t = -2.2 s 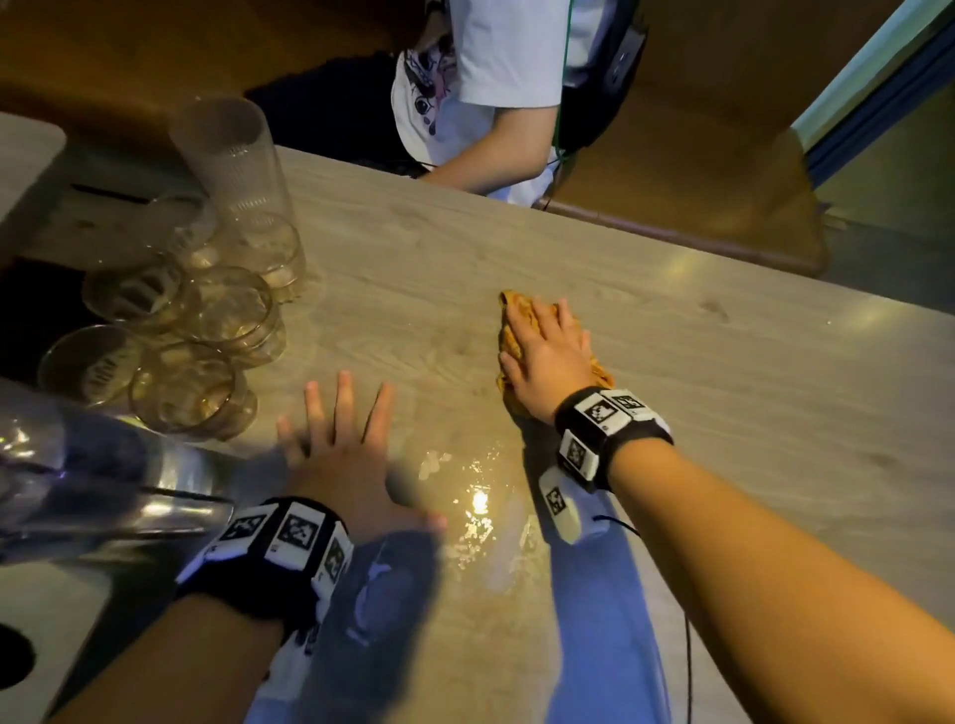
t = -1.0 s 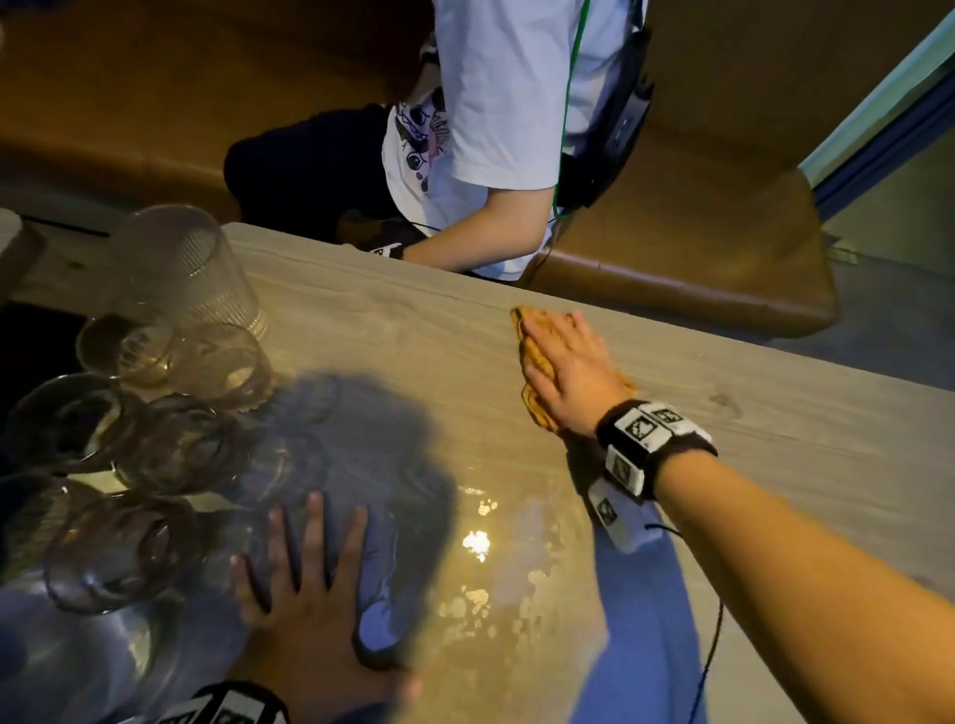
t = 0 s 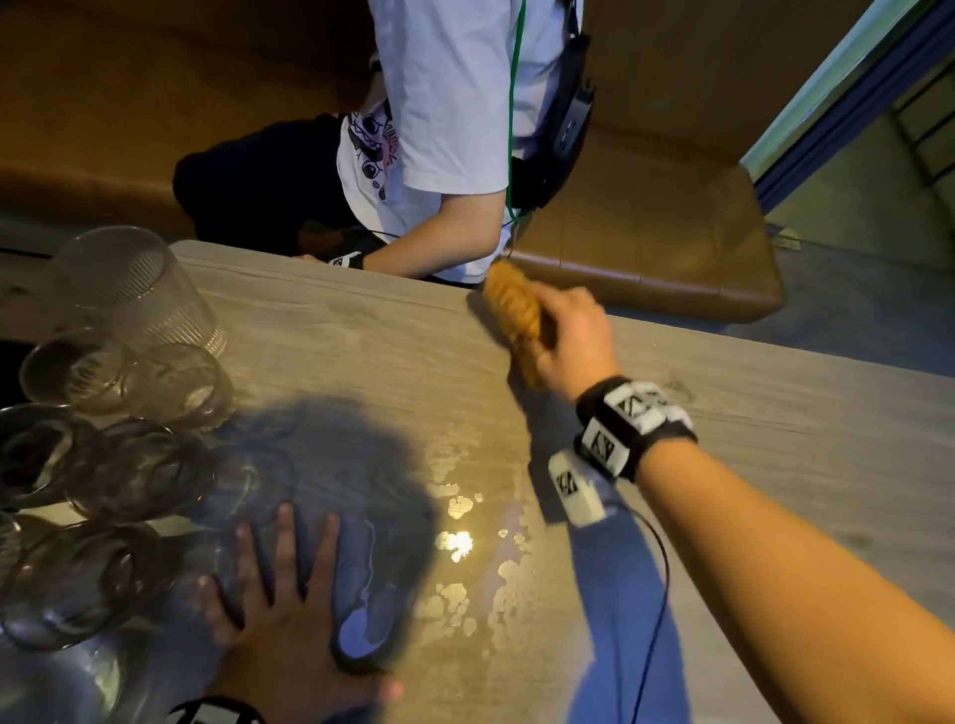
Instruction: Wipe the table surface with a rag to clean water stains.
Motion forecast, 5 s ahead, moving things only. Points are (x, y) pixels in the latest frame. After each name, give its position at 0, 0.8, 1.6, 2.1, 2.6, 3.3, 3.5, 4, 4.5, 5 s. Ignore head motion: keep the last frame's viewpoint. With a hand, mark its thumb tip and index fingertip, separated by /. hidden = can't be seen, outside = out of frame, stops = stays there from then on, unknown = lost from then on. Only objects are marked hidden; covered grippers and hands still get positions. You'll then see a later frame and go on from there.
orange patterned rag: (518, 318) (462, 669) (570, 721) outside outside outside outside outside outside (354, 660)
left hand: (416, 691)/(349, 556) outside/(342, 580) outside outside outside outside outside outside outside outside
right hand: (529, 337)/(525, 284) (496, 707)/(448, 663) outside/(589, 682) outside outside outside outside/(356, 678) outside outside (362, 708)/(328, 659)

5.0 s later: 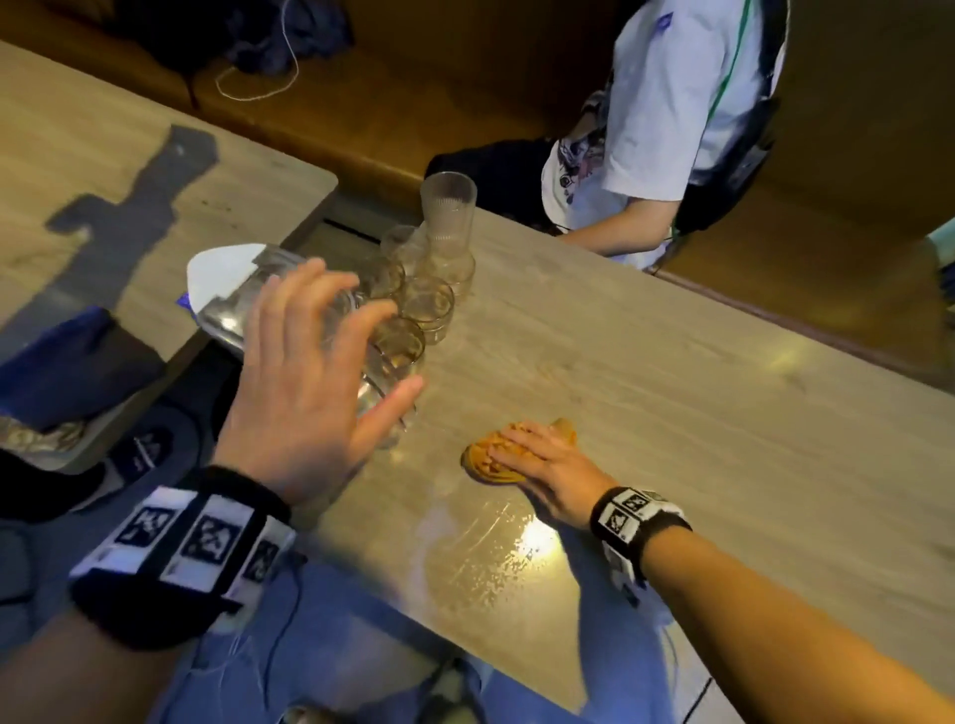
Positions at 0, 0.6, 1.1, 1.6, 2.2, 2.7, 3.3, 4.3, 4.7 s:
orange patterned rag: (512, 452) (571, 338) (539, 315) (538, 304) (555, 351) (486, 494) (521, 464) (430, 486) (425, 470)
left hand: (416, 384)/(378, 314) (414, 295)/(381, 254) (418, 312)/(380, 281) (412, 329)/(380, 282) (415, 332)/(375, 280) (423, 327)/(389, 268) (424, 328)/(385, 248) (336, 391)/(338, 289) (340, 398)/(338, 293)
right hand: (513, 475)/(494, 451) (556, 357)/(554, 315) (533, 340)/(515, 300) (555, 318)/(534, 296) (552, 380)/(531, 343) (481, 517)/(465, 488) (506, 494)/(497, 452) (401, 499)/(405, 461) (401, 479)/(407, 451)

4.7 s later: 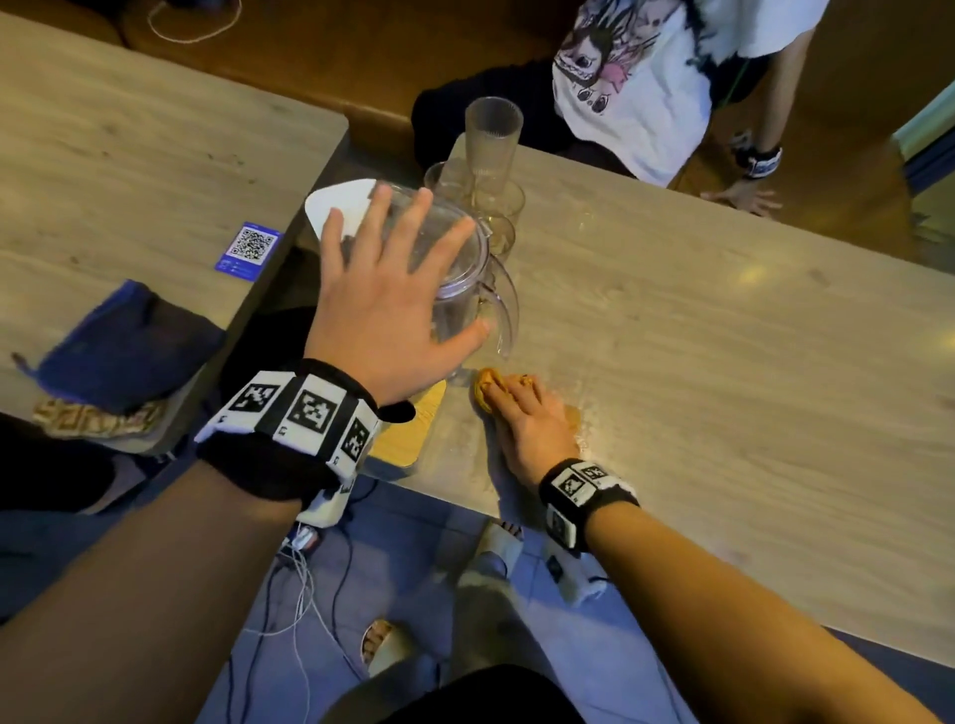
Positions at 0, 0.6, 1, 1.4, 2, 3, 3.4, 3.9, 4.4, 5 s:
orange patterned rag: (515, 399) (525, 387) (534, 375) (550, 323) (589, 218) (586, 213) (576, 220) (548, 277) (490, 511) (544, 481)
left hand: (487, 323)/(463, 221) (523, 213)/(480, 213) (510, 199)/(472, 226) (509, 197)/(464, 235) (515, 193)/(487, 218) (498, 220)/(468, 249) (492, 208)/(470, 246) (513, 192)/(490, 217) (541, 196)/(542, 171) (592, 474)/(558, 451)
right hand: (496, 410)/(490, 384) (519, 403)/(498, 383) (542, 398)/(511, 383) (558, 343)/(530, 329) (584, 243)/(573, 206) (577, 240)/(569, 197) (604, 218)/(585, 175) (557, 297)/(542, 265) (507, 530)/(484, 501) (557, 472)/(568, 416)

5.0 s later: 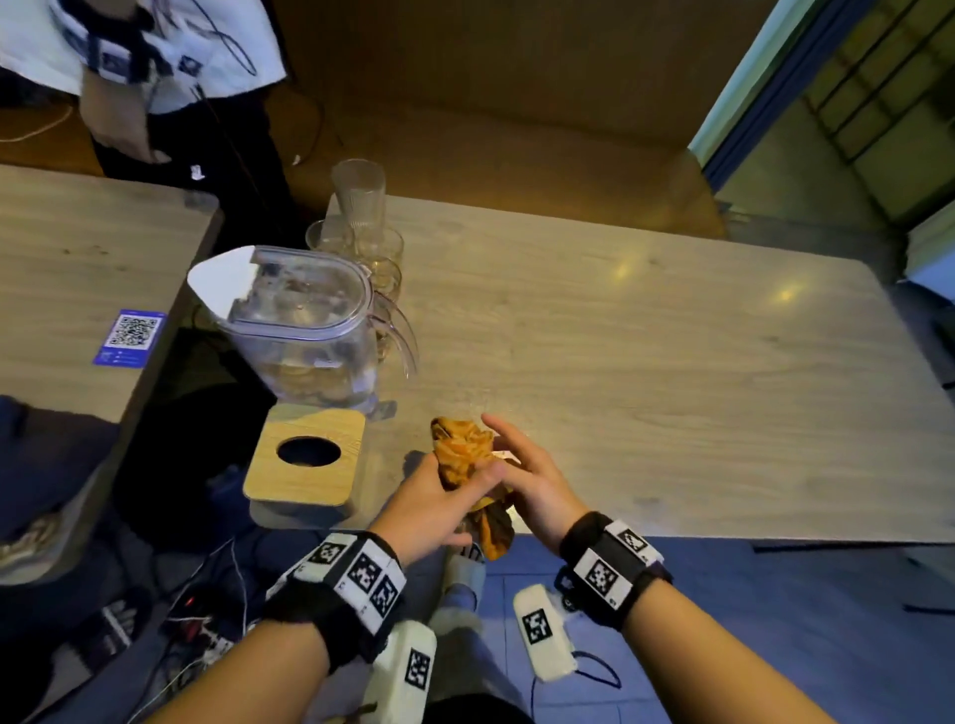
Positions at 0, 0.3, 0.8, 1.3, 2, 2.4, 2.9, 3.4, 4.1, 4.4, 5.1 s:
orange patterned rag: (470, 478) (499, 476) (533, 431) (526, 438) (521, 366) (514, 260) (483, 430) (479, 495) (454, 323) (423, 452) (499, 347)
left hand: (504, 456)/(478, 450) (489, 465)/(492, 451) (459, 443)/(459, 412) (519, 403)/(526, 419) (525, 374)/(486, 324) (431, 303)/(423, 275) (402, 320)/(385, 278) (403, 317)/(386, 256) (412, 310)/(378, 271) (413, 313)/(380, 267) (358, 518)/(351, 456)
right hand: (477, 465)/(480, 418) (517, 448)/(495, 445) (567, 379)/(555, 398) (552, 406)/(538, 416) (523, 361)/(516, 343) (520, 277)/(517, 254) (494, 465)/(475, 432) (492, 518)/(478, 470) (443, 342)/(434, 316) (412, 502)/(388, 460) (500, 374)/(505, 333)

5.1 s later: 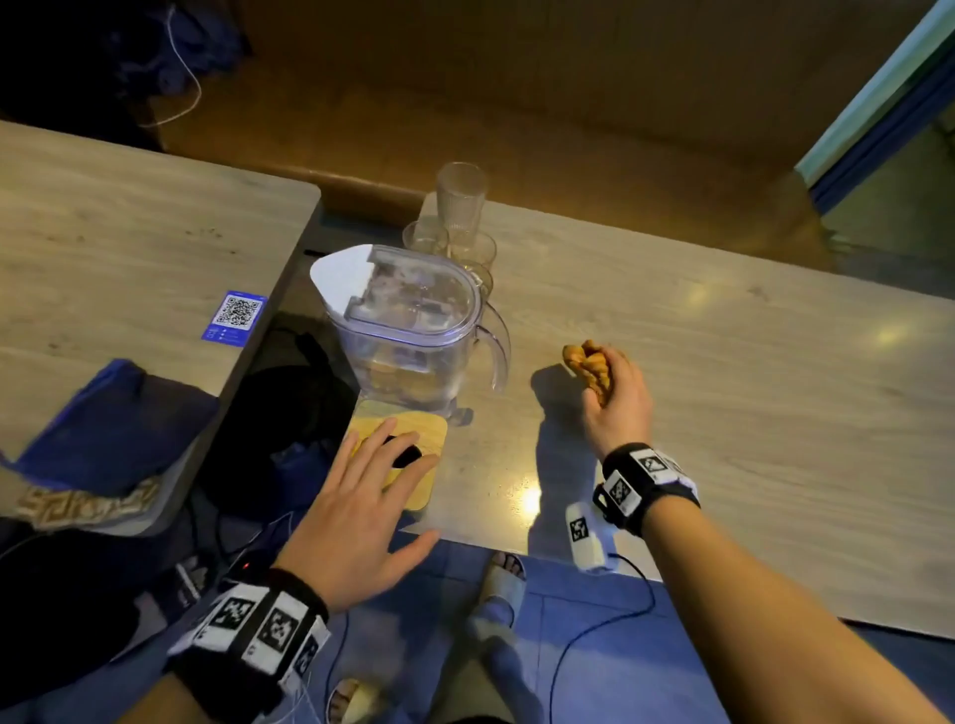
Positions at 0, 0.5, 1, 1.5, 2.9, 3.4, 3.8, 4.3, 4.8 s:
orange patterned rag: (589, 369) (477, 512) (598, 477) (511, 519) (455, 489) (367, 461) (385, 552) (397, 612) (631, 597)
tissue box with wooden lid: (397, 457) (397, 457) (397, 457) (381, 463) (257, 530) (229, 541) (238, 537) (291, 526) (514, 489)
left hand: (436, 530)/(434, 464) (406, 548)/(424, 473) (439, 511)/(387, 423) (425, 508)/(380, 412) (278, 584)/(248, 481) (256, 590)/(223, 492) (258, 590)/(229, 490) (311, 587)/(288, 485) (533, 556)/(532, 456)
right hand: (587, 397)/(596, 355) (463, 584)/(438, 538) (593, 505)/(610, 456) (490, 590)/(478, 519) (436, 533)/(427, 471) (351, 498)/(336, 449) (409, 565)/(387, 520) (413, 625)/(393, 584) (647, 608)/(659, 558)

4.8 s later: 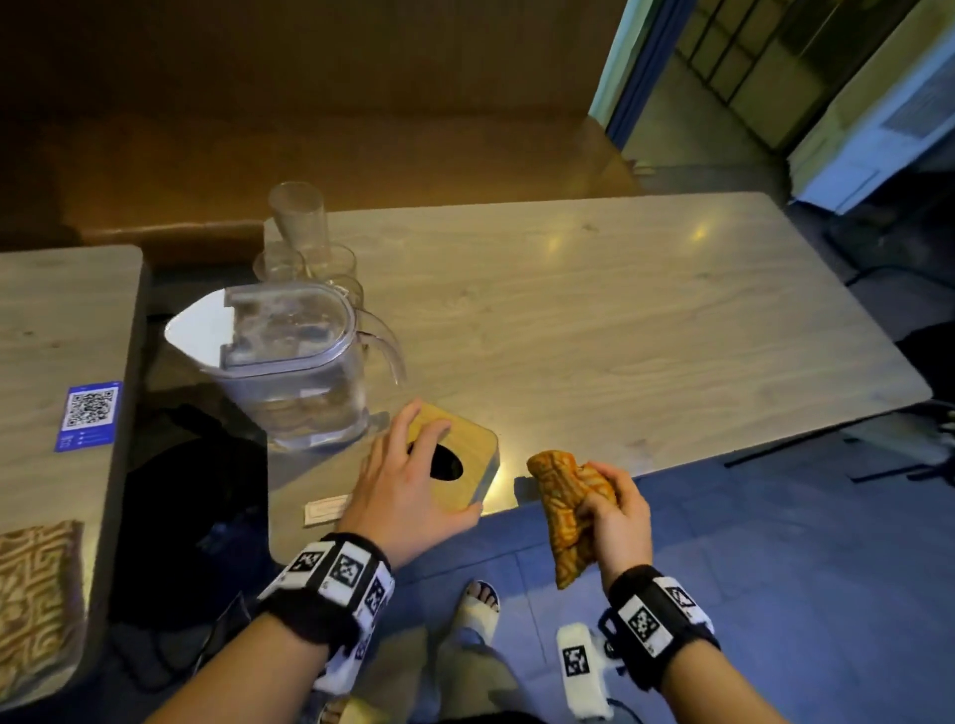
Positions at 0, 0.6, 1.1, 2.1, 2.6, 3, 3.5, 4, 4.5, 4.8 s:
orange patterned rag: (569, 508) (580, 516) (462, 500) (353, 423) (292, 445) (293, 493) (374, 438) (390, 461) (320, 515) (373, 536)
tissue box with wooden lid: (445, 463) (523, 402) (502, 411) stops
clear plastic water pitcher: (286, 360) (286, 360) (286, 360) (157, 402) (93, 441) (110, 431) (200, 402) (251, 375) (213, 387) (235, 413)
left hand: (480, 510)/(450, 428) (554, 442)/(530, 379) (439, 430)/(442, 370) (191, 441)/(136, 349) (123, 499)/(30, 394) (130, 495)/(53, 378) (221, 468)/(170, 342) (277, 446)/(235, 312) (220, 478)/(186, 310) (229, 506)/(209, 343)
right hand: (582, 509)/(579, 467) (590, 504)/(577, 473) (478, 502)/(470, 459) (324, 457)/(331, 430) (308, 453)/(300, 422) (279, 524)/(265, 513) (383, 467)/(368, 441) (396, 460)/(398, 422) (343, 478)/(328, 458) (398, 519)/(371, 483)

